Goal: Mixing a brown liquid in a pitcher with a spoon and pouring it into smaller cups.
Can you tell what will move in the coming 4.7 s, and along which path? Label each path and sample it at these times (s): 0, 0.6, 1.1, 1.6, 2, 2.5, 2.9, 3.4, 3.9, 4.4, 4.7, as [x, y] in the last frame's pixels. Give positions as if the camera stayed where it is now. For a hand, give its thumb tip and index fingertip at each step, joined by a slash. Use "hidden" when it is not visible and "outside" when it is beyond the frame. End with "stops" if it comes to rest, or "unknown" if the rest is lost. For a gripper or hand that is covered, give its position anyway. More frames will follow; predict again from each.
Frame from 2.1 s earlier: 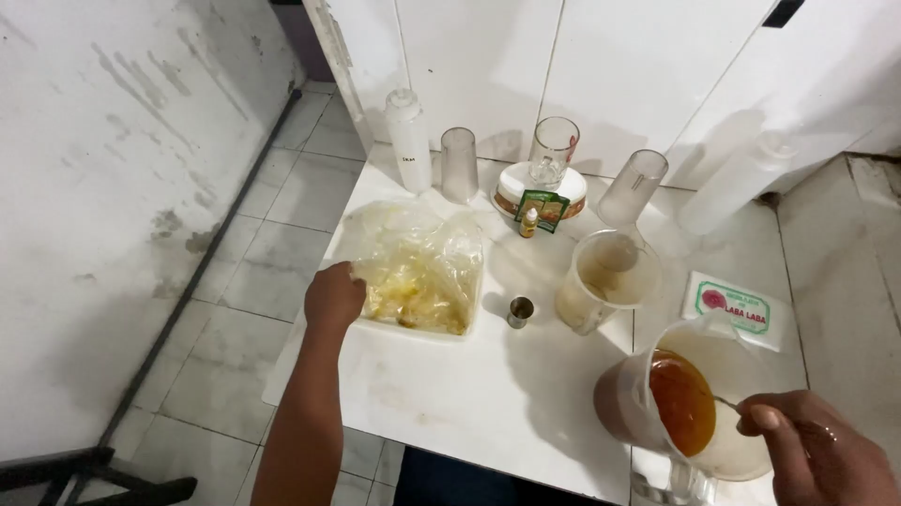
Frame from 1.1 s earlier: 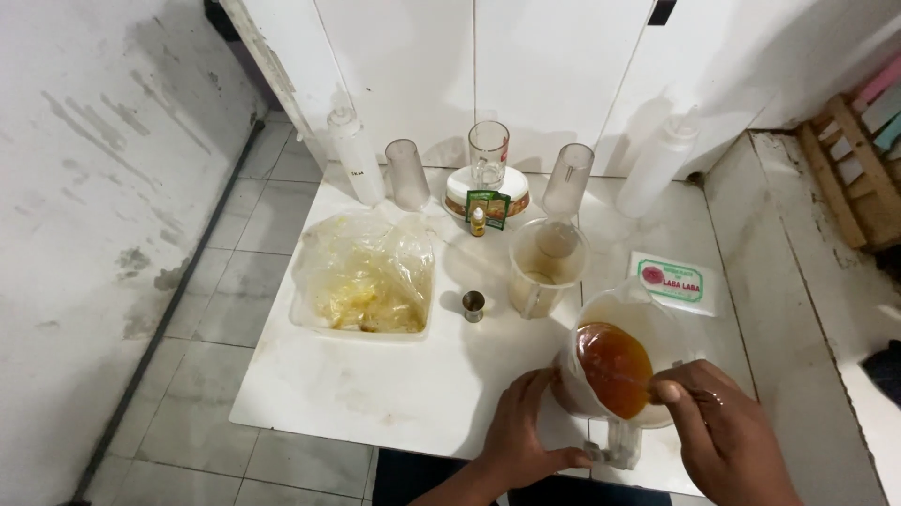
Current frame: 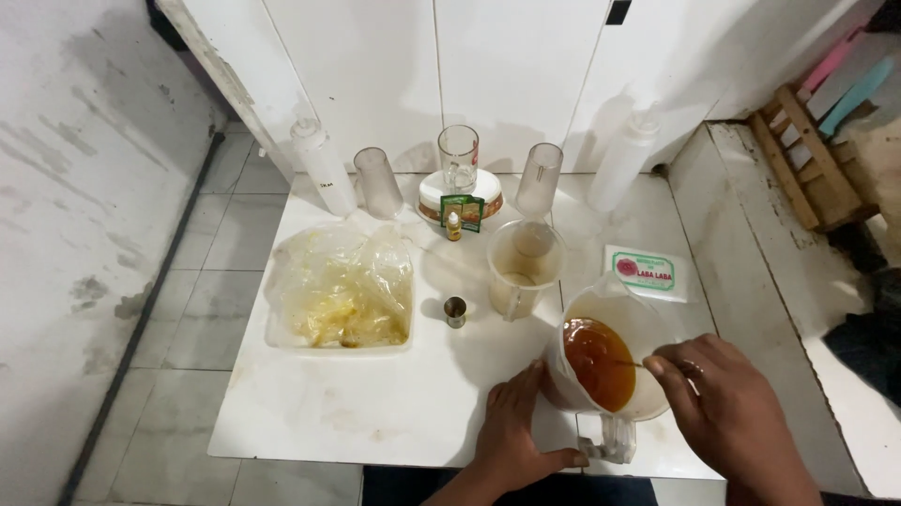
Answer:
long metal bar spoon: [633, 364] [633, 355] [629, 347] [644, 384] [642, 381] [642, 347] [638, 346] [640, 368] [646, 381] [660, 374] [653, 389]
left hand: [585, 465]/[539, 364] [579, 451]/[546, 368] [576, 446]/[545, 369] [576, 447]/[546, 371] [577, 447]/[547, 369] [577, 449]/[548, 370] [571, 434]/[546, 372] stops
right hand: [651, 369]/[653, 362] [643, 357]/[621, 349] [665, 338]/[646, 351] [686, 339]/[658, 384] [684, 344]/[662, 358] [690, 342]/[650, 357] [692, 342]/[644, 336] [688, 358]/[644, 370] [698, 368]/[664, 399] [714, 358]/[676, 392] [711, 369]/[669, 405]

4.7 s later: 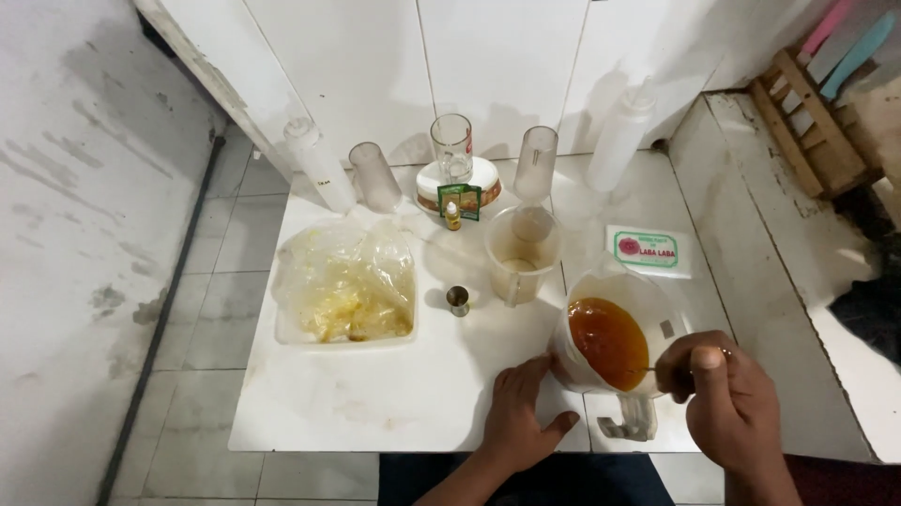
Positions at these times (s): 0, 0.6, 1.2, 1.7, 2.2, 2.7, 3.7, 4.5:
long metal bar spoon: [650, 368] [651, 344] [634, 338] [634, 348] [646, 365] [641, 341] [631, 347] [626, 340]
right hand: [706, 345]/[667, 383] [700, 338]/[667, 354] [698, 323]/[656, 335] [698, 338]/[656, 351] [697, 337]/[657, 370] [685, 333]/[655, 353] [665, 337]/[635, 359] [681, 340]/[637, 346]

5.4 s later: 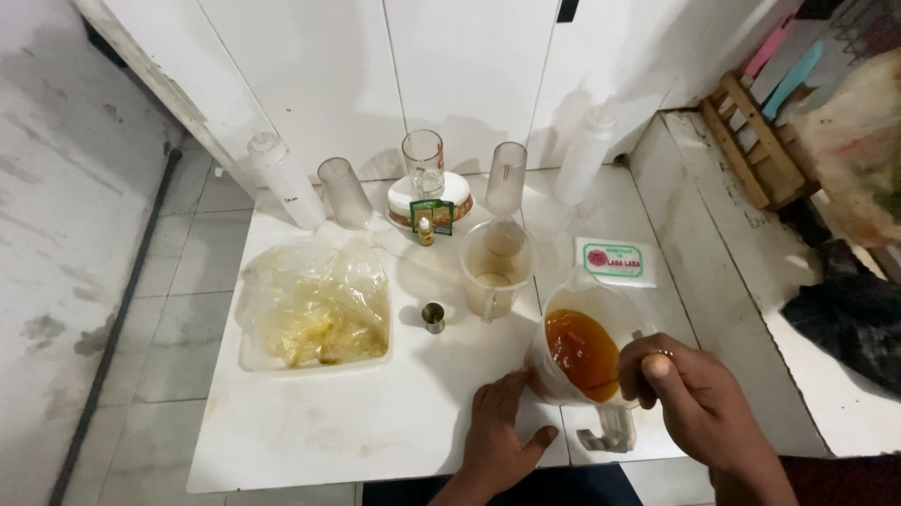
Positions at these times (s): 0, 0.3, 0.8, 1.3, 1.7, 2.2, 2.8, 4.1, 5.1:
long metal bar spoon: [617, 378] [664, 365] [647, 368] [647, 358] [669, 351] [684, 350] [618, 353] [626, 360] [628, 345]
left hand: [553, 428]/[527, 374] [552, 431]/[526, 375] [555, 433]/[532, 376] [554, 430]/[532, 376] [555, 430]/[532, 374] [555, 429]/[532, 374] [553, 430]/[529, 375] [604, 423]/[561, 327] [605, 422]/[538, 319]
right hand: [652, 357]/[625, 386] [733, 419]/[697, 417] [696, 403]/[663, 406] [713, 390]/[675, 392] [798, 384]/[739, 379] [824, 395]/[758, 385] [649, 336]/[621, 347] [647, 346]/[619, 365] [649, 346]/[618, 334]

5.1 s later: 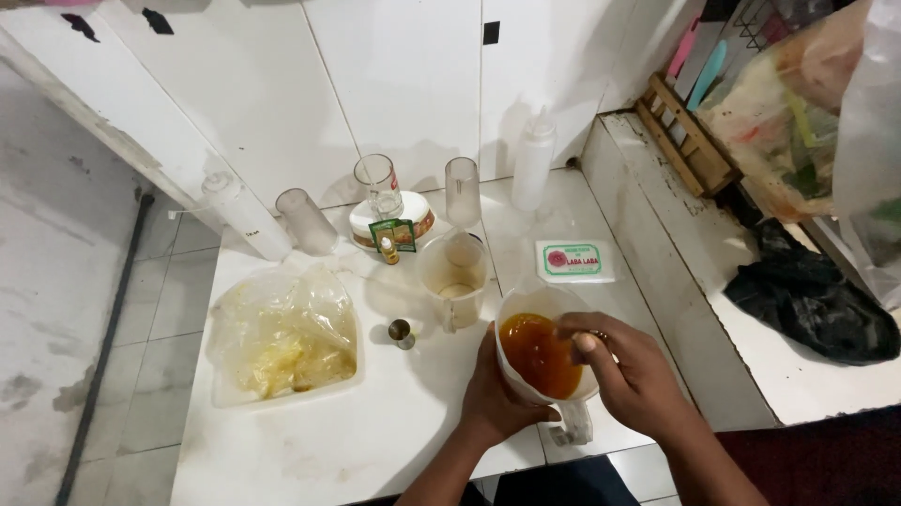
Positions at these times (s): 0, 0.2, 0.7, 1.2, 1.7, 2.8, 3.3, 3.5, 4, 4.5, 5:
long metal bar spoon: [566, 337] [577, 349] [575, 356] [577, 349] [578, 356] [578, 380] [577, 357] [576, 363] [572, 380] [578, 360] [560, 359]
small translucent measuring jug: [453, 278] [453, 278] [453, 278] [453, 278] [453, 278] [453, 278] [453, 278] [453, 278] [451, 286] [449, 350] [454, 344]
large clear pitcher of brown liquid: [549, 349] [548, 352] [545, 349] [546, 350] [547, 352] [540, 365] [529, 376] [521, 372] stops
left hand: [561, 415]/[495, 322] [556, 422]/[498, 330] [528, 415]/[486, 353] [522, 409]/[488, 354] [524, 402]/[489, 354] [524, 403]/[491, 355] [524, 404]/[490, 355] [503, 395]/[474, 365] [475, 329]/[463, 327] [466, 412]/[448, 397] [476, 403]/[443, 405]
right hand: [584, 336]/[558, 329] [593, 336]/[571, 324] [594, 355]/[572, 360] [593, 346]/[572, 350] [600, 351]/[578, 345] [605, 361]/[584, 377] [610, 350]/[588, 363] [614, 351]/[585, 358] [602, 357]/[589, 381] [625, 343]/[597, 351] [599, 357]/[571, 373]

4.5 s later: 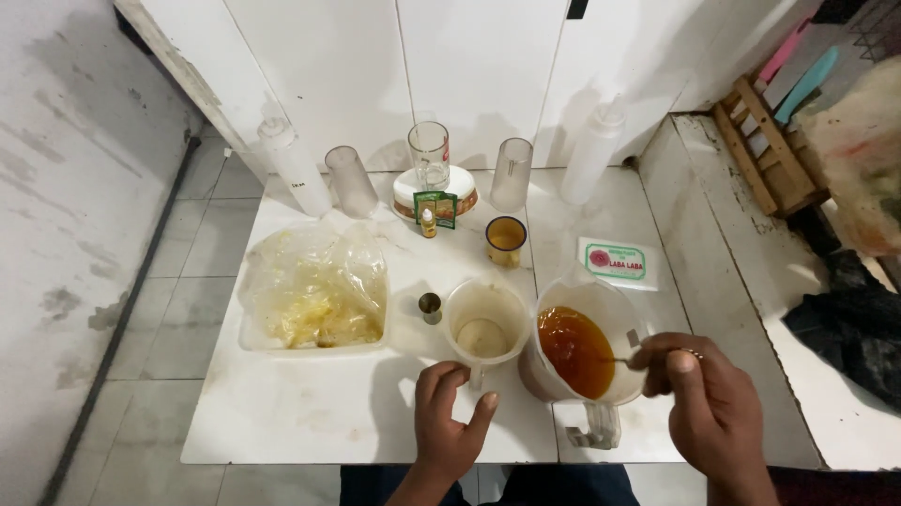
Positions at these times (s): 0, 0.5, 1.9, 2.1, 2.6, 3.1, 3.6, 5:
long metal bar spoon: [622, 360] [605, 355] [652, 360] [648, 363] [659, 376] [645, 346] [649, 362] [629, 333]
left hand: [490, 394]/[473, 375] [496, 387]/[462, 384] [518, 428]/[498, 430] [493, 408]/[452, 401] [501, 393]/[482, 377] [518, 396]/[485, 327] [516, 366]/[477, 345] [495, 389]/[468, 400]
right hand: [680, 351]/[643, 354] [650, 361]/[613, 373] [712, 342]/[680, 339] [708, 345]/[685, 340] [721, 337]/[677, 369] [712, 335]/[669, 346] [707, 345]/[666, 349] [700, 316]/[659, 331]

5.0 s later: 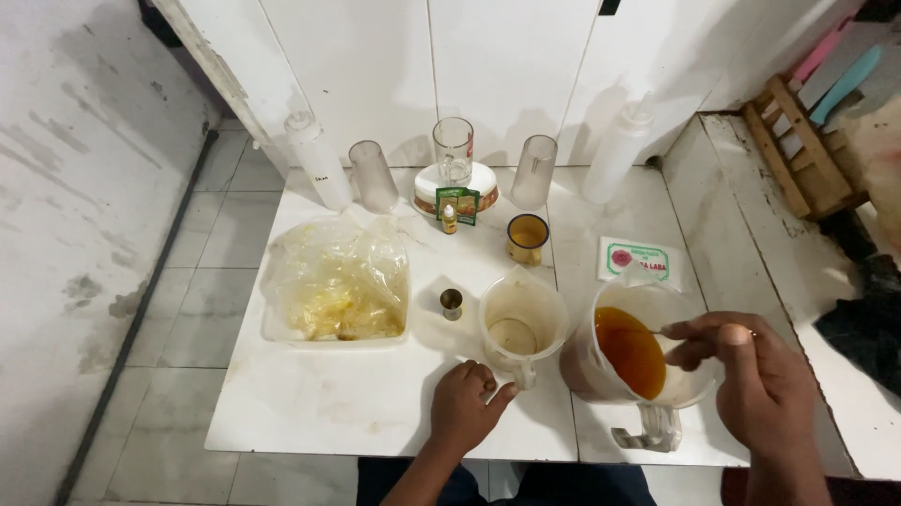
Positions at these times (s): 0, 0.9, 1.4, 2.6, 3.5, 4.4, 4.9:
long metal bar spoon: [659, 333] [678, 354] [654, 353] [685, 372] [672, 366] [657, 356] [738, 365]
left hand: [514, 386]/[487, 396] [508, 385]/[490, 393] [512, 391]/[490, 391] [472, 396]/[467, 377] [491, 386]/[489, 386] stops
right hand: [734, 317]/[689, 331] [747, 320]/[707, 346] [710, 335]/[666, 354] [742, 337]/[706, 361] [723, 343]/[687, 360] [712, 342]/[674, 351] outside/[859, 367]

